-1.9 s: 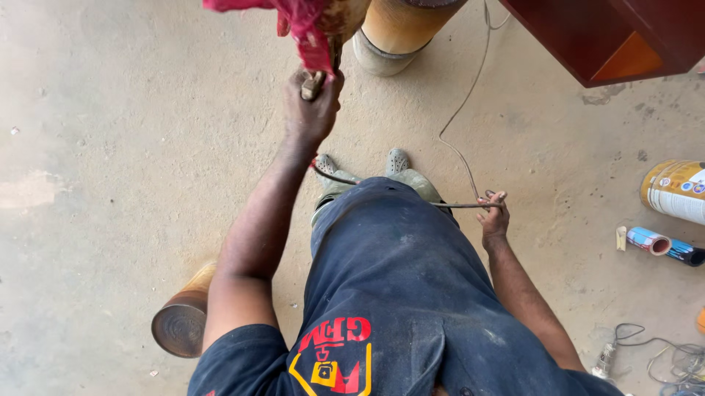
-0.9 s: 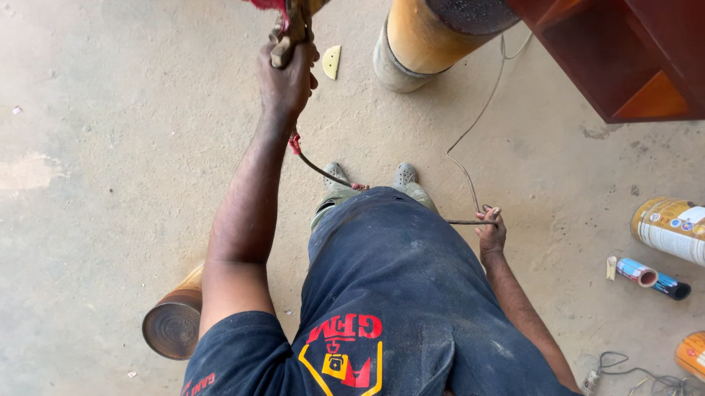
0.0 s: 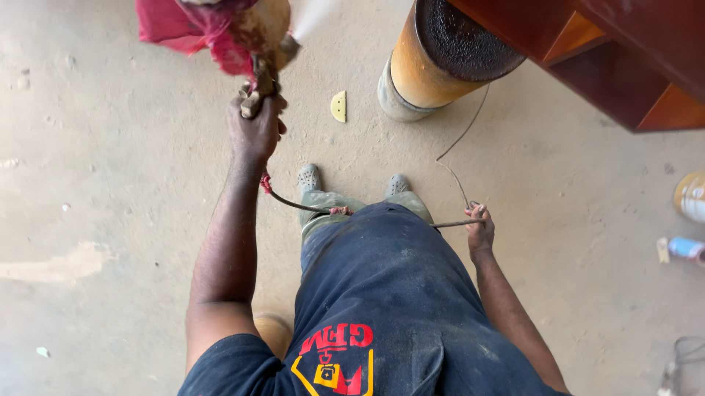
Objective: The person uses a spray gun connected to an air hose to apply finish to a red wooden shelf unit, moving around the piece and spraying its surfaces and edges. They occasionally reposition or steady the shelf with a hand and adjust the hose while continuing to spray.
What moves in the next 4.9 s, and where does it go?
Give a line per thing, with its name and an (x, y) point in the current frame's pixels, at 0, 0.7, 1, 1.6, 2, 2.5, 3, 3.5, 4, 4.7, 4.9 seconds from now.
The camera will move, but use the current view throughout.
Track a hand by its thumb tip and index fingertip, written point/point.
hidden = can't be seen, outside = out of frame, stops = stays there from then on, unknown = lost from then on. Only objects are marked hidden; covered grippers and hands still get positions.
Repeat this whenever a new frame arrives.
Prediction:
spray gun with white cup and red cloth: (251, 38) (309, 25) (293, 29) (282, 24) (307, 34) (254, 127) (279, 110) (289, 120) (282, 128) (284, 103) (305, 96)
air hose with red taped joints: (441, 225) (405, 255) (400, 248) (397, 243) (402, 248) (401, 252) (414, 245) (402, 216) (394, 212) (377, 208) (375, 205)
left hand: (275, 96)/(279, 100) (310, 45)/(315, 52) (284, 65)/(289, 68) (271, 63)/(273, 56) (317, 81)/(318, 85) (298, 145)/(301, 137) (334, 131)/(343, 126) (340, 122)/(338, 111) (322, 123)/(320, 113) (297, 104)/(299, 103) (318, 99)/(320, 94)
right hand: (482, 202)/(473, 200) (452, 234)/(449, 229) (440, 226)/(439, 222) (436, 221)/(432, 219) (449, 224)/(445, 221) (460, 211)/(457, 212) (455, 199)/(453, 194) (434, 181)/(433, 182) (422, 182)/(418, 180) (416, 180)/(411, 174) (412, 177)/(408, 171)

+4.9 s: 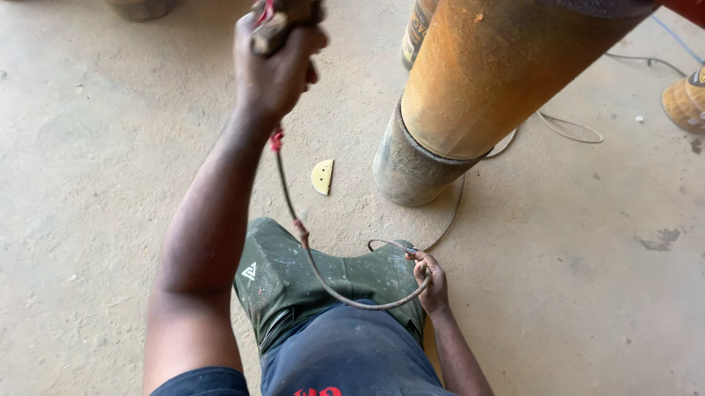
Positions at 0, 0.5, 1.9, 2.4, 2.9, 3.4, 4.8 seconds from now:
spray gun with white cup and red cloth: (286, 18) outside outside outside outside outside outside
air hose with red taped joints: (358, 306) (358, 295) (361, 255) stops
left hand: (309, 28)/(314, 30) outside outside outside outside outside outside
right hand: (420, 263)/(411, 257) (417, 256)/(410, 251) (405, 233)/(410, 234) stops

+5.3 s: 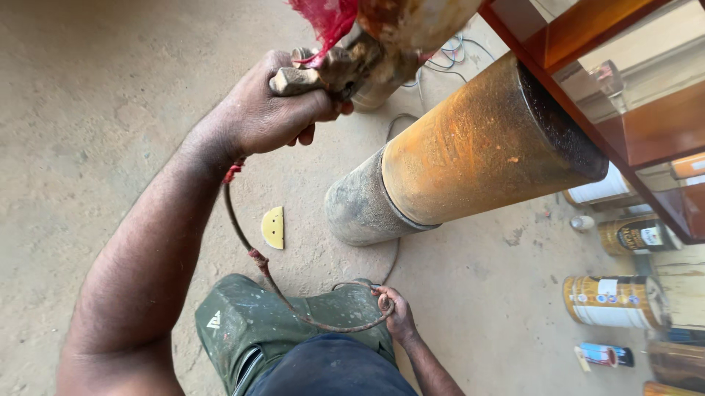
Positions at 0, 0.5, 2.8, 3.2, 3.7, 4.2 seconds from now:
spray gun with white cup and red cloth: (380, 44) (407, 42) (489, 142) (489, 186) (653, 244) (654, 251)
air hose with red taped joints: (331, 328) (316, 325) (345, 360) outside (360, 391) (370, 389)
left hand: (333, 104)/(341, 104) (401, 86)/(398, 86) (519, 144)/(495, 138) (464, 248)/(467, 232) (627, 272)/(620, 272) (649, 275)/(635, 272)
right hand: (382, 296)/(376, 289) (375, 298)/(367, 289) (406, 327)/(393, 312) (405, 332)/(392, 317) (431, 359)/(416, 338) (439, 363)/(421, 340)

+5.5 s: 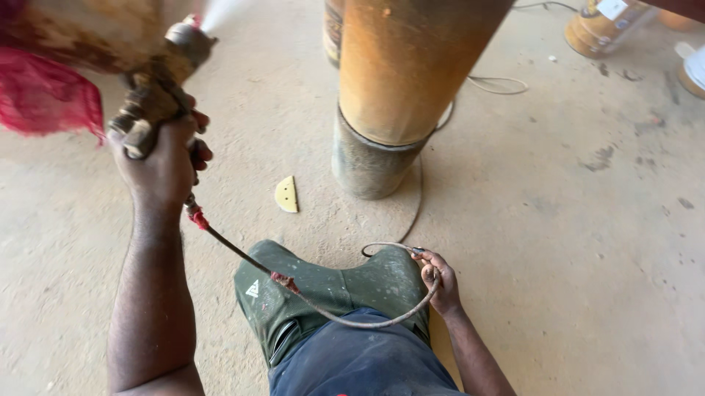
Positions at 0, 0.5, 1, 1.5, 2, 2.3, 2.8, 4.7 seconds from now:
spray gun with white cup and red cloth: (138, 61) (123, 83) outside outside outside outside outside hidden
air hose with red taped joints: (358, 326) (349, 331) (369, 331) (292, 395) (197, 262) (212, 214) (123, 190) (190, 170)
left hand: (184, 122)/(186, 108) (187, 154)/(193, 137) (84, 86)/(93, 68) outside outside outside outside outside
right hand: (427, 269)/(417, 254) (411, 261)/(405, 246) (430, 265)/(426, 262) (430, 252)/(424, 280) (334, 158)/(338, 194) (317, 134)/(324, 181) (239, 116)/(263, 156) (239, 182)/(265, 187)

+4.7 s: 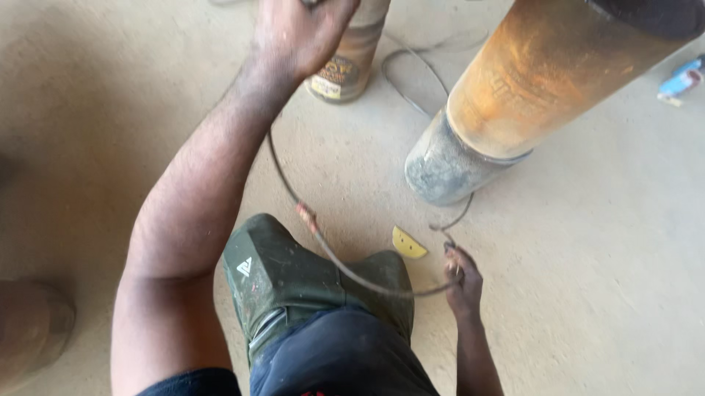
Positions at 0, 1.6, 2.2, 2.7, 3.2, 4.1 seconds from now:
spray gun with white cup and red cloth: hidden outside (196, 140) (177, 180) (204, 177) (201, 177)
air hose with red taped joints: (369, 286) (328, 283) (382, 292) (399, 290) stops
left hand: outside (240, 25)/(249, 11) (236, 208)/(241, 197) (222, 232)/(217, 223) (235, 235)/(234, 225) (230, 237)/(228, 228)
right hand: (449, 262)/(450, 250) (402, 264)/(414, 244) (584, 13)/outside unknown

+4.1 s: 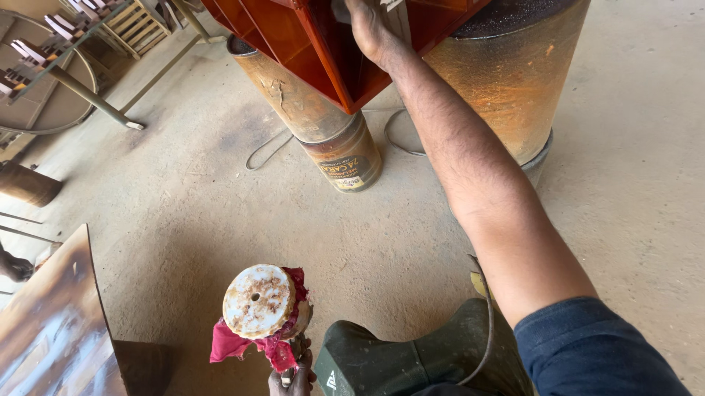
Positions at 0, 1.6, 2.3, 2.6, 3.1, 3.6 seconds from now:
spray gun with white cup and red cloth: (270, 314) (275, 309) (144, 237) (181, 204) (221, 131) (215, 103)
air hose with red taped joints: (488, 346) (488, 342) (437, 366) (424, 351) (425, 303) (410, 276)
left hand: (307, 353)/(306, 344) (312, 347)/(311, 338) (201, 260)/(211, 249) (196, 205)/(202, 201) (226, 118)/(228, 119) (218, 94)/(214, 93)
right hand: outside (343, 12)/outside (468, 336)/(477, 347) (482, 315)/(483, 324) (493, 293)/(493, 307) (483, 274)/(479, 287)

